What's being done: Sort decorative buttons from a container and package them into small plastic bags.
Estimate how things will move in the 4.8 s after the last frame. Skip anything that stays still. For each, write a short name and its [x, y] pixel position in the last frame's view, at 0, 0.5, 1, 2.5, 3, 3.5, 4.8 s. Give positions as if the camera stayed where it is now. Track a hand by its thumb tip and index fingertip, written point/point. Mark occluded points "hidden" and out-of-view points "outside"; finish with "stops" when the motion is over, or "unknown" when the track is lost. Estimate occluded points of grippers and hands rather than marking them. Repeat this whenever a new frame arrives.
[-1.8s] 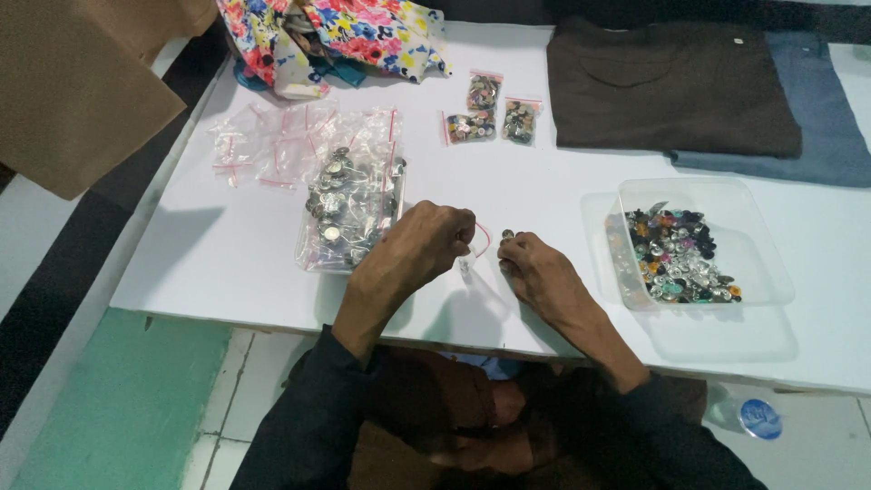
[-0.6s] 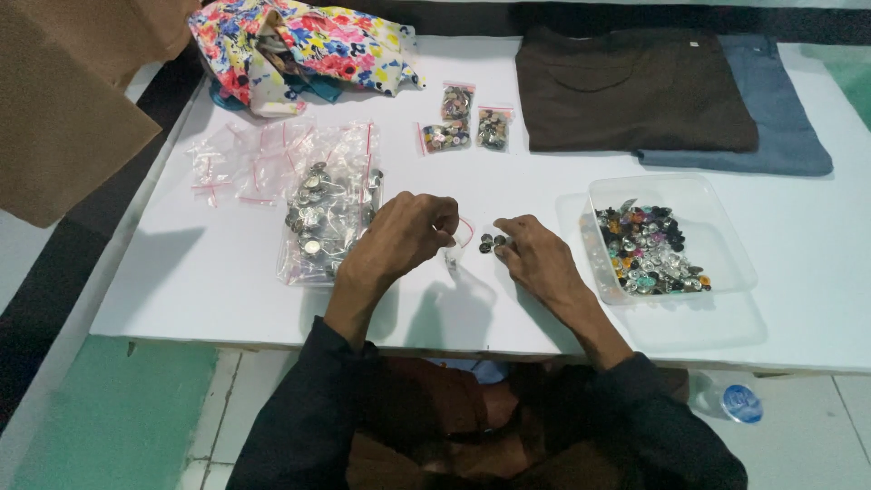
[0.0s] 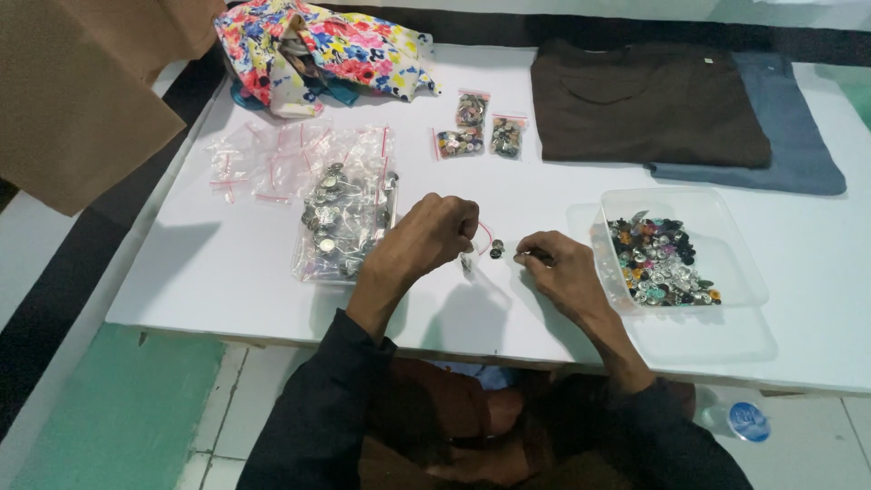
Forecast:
small clear zip bag: [474, 249] [470, 255] [467, 251] [486, 261] [481, 265] [496, 247] [361, 205]
pair of dark metal buttons: [523, 256] [485, 237] hidden hidden hidden hidden hidden
left hand: [466, 243]/[468, 239] [464, 243]/[464, 242] [456, 243]/[457, 243] [482, 245]/[478, 241] [478, 248]/[479, 241] [491, 271]/[483, 261] [340, 185]/[332, 174]
right hand: [522, 258]/[519, 244] [494, 234]/[483, 219] [494, 254]/[489, 246] [496, 246]/[490, 238] [495, 244]/[486, 242] [518, 219]/[515, 210] [386, 205]/[384, 191]

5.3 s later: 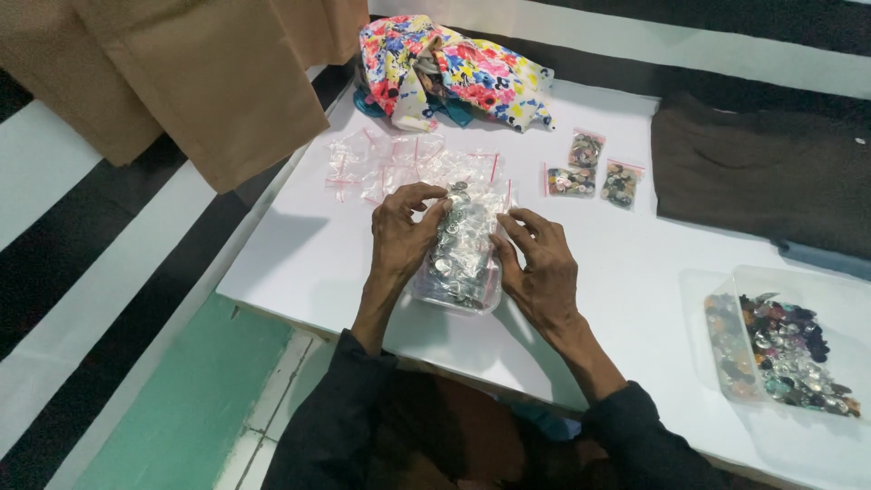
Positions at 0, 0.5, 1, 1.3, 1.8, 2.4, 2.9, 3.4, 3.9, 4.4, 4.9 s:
small clear zip bag: [474, 229] [495, 230] stops
round dark metal button: hidden hidden hidden hidden hidden hidden hidden [836, 293] [868, 315] outside outside
left hand: [452, 204]/[445, 194] [464, 196]/[459, 188] [720, 324]/[727, 310] [765, 335]/[807, 331] [755, 317]/[762, 317] [764, 324]/[774, 320] [796, 325]/[804, 314] [825, 296]/[839, 284] outside outside outside
right hand: [496, 236]/[499, 218] [529, 242]/[537, 220] [788, 292]/[784, 282] [836, 332]/[809, 312] [821, 344]/[801, 332] [825, 332]/[798, 318] [828, 348]/[799, 333] [826, 373]/[780, 351] outside/[861, 348] [829, 364]/[815, 350] [865, 342]/[848, 348]

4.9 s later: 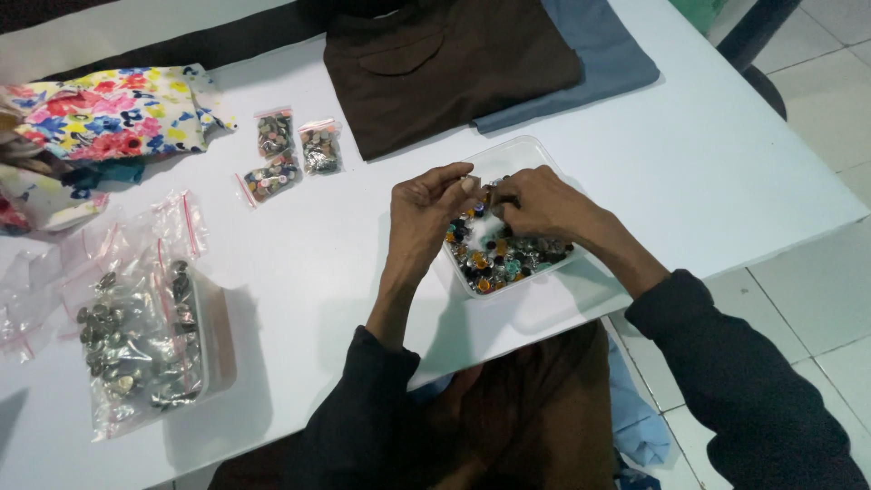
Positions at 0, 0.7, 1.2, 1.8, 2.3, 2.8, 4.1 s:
clear tub of mixed buttons: [509, 218] [509, 218] [509, 218] [509, 218] [509, 218] [509, 218] [467, 222]
round dark metal button: [470, 178] [471, 183] [340, 257] [333, 263] [330, 266] hidden [318, 261]
round dark metal button: hidden [481, 180] [345, 257] [340, 261] [330, 260] stops
left hand: [475, 182]/[474, 164] [476, 184]/[480, 171] [327, 262]/[327, 252] [322, 268]/[325, 259] [328, 272]/[300, 250] [359, 248]/[354, 238] [415, 237]/[432, 219]
right hand: [502, 207]/[503, 214] [483, 184]/[474, 171] [349, 255]/[346, 248] [343, 266]/[340, 254] [333, 276]/[328, 248] [444, 208]/[429, 203] [484, 206]/[481, 196]

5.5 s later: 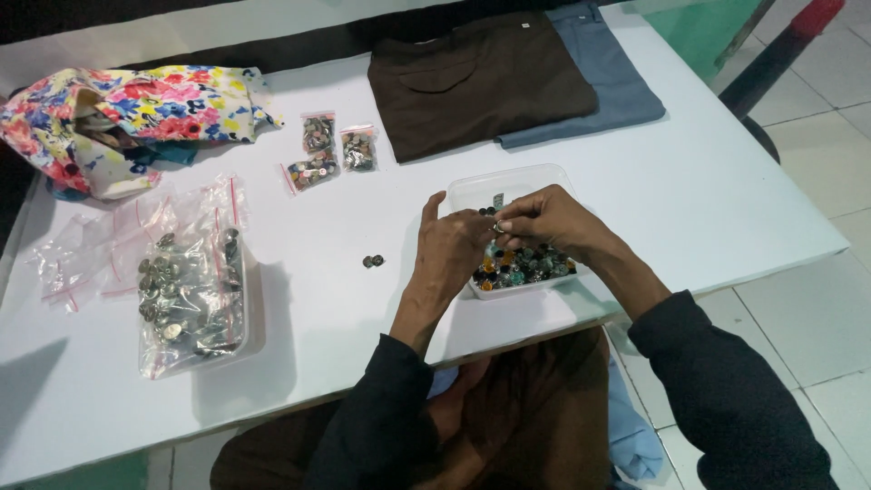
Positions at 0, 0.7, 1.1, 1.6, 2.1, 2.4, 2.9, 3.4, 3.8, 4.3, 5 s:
round dark metal button: [490, 225] [452, 228] [374, 268] stops
round dark metal button: [501, 226] [454, 227] [380, 265] [388, 270] stops
left hand: [487, 234]/[492, 225] [447, 239]/[442, 235] [365, 277]/[360, 271] [361, 278]/[357, 273] [358, 282]/[354, 268] [376, 275]/[366, 260] [498, 231]/[511, 223] [495, 237]/[510, 217] [495, 243]/[509, 221] stops
right hand: [503, 230]/[493, 220] [446, 229]/[437, 219] [378, 270]/[375, 265] [384, 276]/[382, 257] [383, 272]/[384, 253] [391, 296]/[386, 277] [529, 234]/[519, 229] [531, 223]/[525, 221] [536, 227]/[529, 226] [537, 217]/[529, 217] [544, 224]/[530, 220]

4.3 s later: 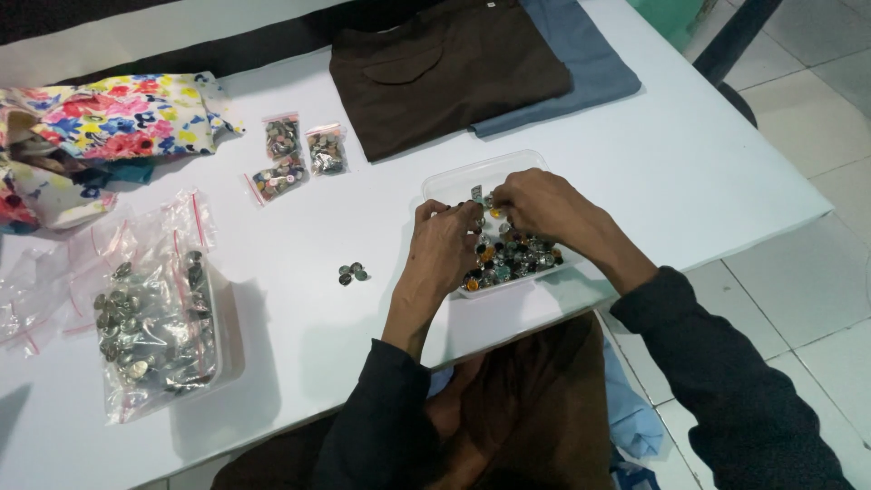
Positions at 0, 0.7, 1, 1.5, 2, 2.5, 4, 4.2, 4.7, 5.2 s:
clear tub of mixed buttons: [493, 225] [493, 225] [494, 226] [494, 225] [493, 225] [494, 223] [513, 219] [518, 223] [511, 216] [498, 214]
left hand: [467, 246]/[480, 218] [466, 243]/[479, 222] [465, 244]/[479, 224] [465, 246]/[478, 221] [461, 242]/[470, 218] [467, 241]/[472, 217] [464, 209]/[479, 194] [468, 198]/[476, 182] [473, 217]/[480, 198] [493, 261]/[492, 225]
right hand: [510, 210]/[502, 209] [517, 216]/[503, 213] [502, 214]/[494, 206] [501, 209]/[488, 206] [495, 223]/[489, 212] [484, 204]/[484, 221] [530, 233]/[519, 217] [531, 256]/[524, 231] [508, 239]/[496, 236] [533, 250]/[528, 234]

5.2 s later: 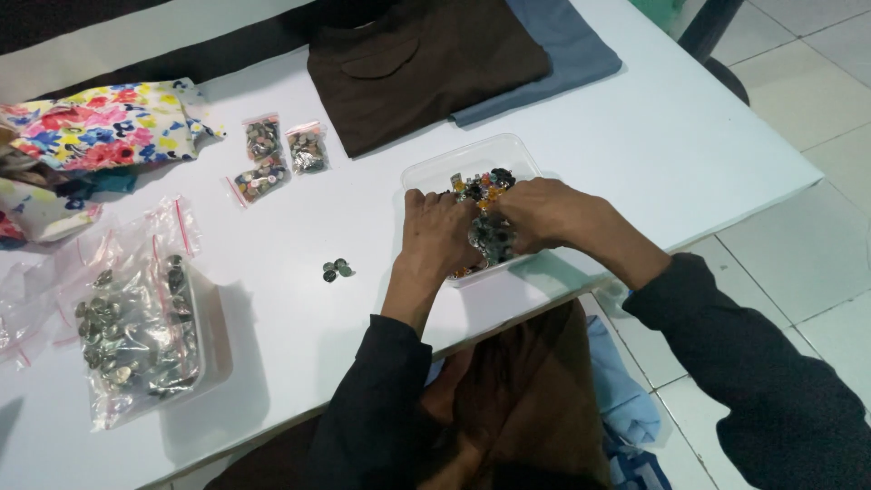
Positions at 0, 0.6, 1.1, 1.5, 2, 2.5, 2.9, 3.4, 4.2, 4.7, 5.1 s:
round dark metal button: hidden hidden hidden hidden hidden [474, 191] [470, 175] [464, 175] [328, 278] stops
round dark metal button: hidden hidden hidden hidden hidden hidden hidden hidden [356, 275] [338, 280] [343, 279]
left hand: [475, 255]/[473, 219] [461, 210]/[465, 199] [450, 209]/[460, 172] [451, 212]/[463, 174] [454, 208]/[464, 174] [474, 199]/[485, 185] [463, 186]/[467, 172] [462, 186]/[460, 164] [329, 281]/[323, 274] [328, 293]/[324, 280] [324, 293]/[319, 278]
right hand: [512, 241]/[507, 226] [493, 194]/[482, 184] [506, 206]/[491, 201] [491, 211]/[482, 215] [492, 218]/[484, 215] [481, 193]/[473, 200] [481, 204]/[476, 198] [464, 211]/[473, 216] [360, 274]/[355, 267] [347, 280]/[342, 272] [350, 279]/[349, 270]

